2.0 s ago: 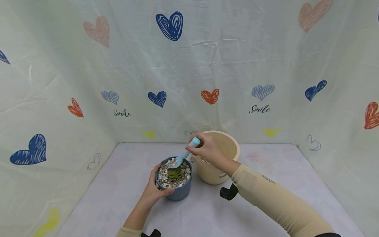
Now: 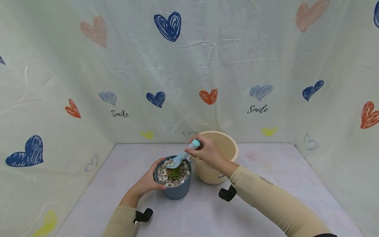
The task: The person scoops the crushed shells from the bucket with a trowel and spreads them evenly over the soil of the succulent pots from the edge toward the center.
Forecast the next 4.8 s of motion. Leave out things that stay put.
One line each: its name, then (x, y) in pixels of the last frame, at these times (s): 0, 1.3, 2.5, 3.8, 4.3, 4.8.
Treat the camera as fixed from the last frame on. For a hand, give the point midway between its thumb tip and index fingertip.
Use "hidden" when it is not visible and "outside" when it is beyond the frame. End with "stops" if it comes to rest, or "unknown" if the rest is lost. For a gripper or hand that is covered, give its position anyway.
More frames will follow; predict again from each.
light blue trowel: (183, 155) (183, 154) (183, 154) (181, 154) (190, 150) (214, 143)
right hand: (186, 149) (183, 150) (184, 150) (181, 150) (191, 146) (220, 139)

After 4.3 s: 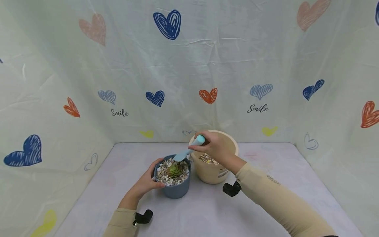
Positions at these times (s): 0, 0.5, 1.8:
light blue trowel: (189, 149) (214, 142) (223, 155)
left hand: (163, 172) (162, 170) (154, 176)
right hand: (191, 146) (220, 139) (226, 151)

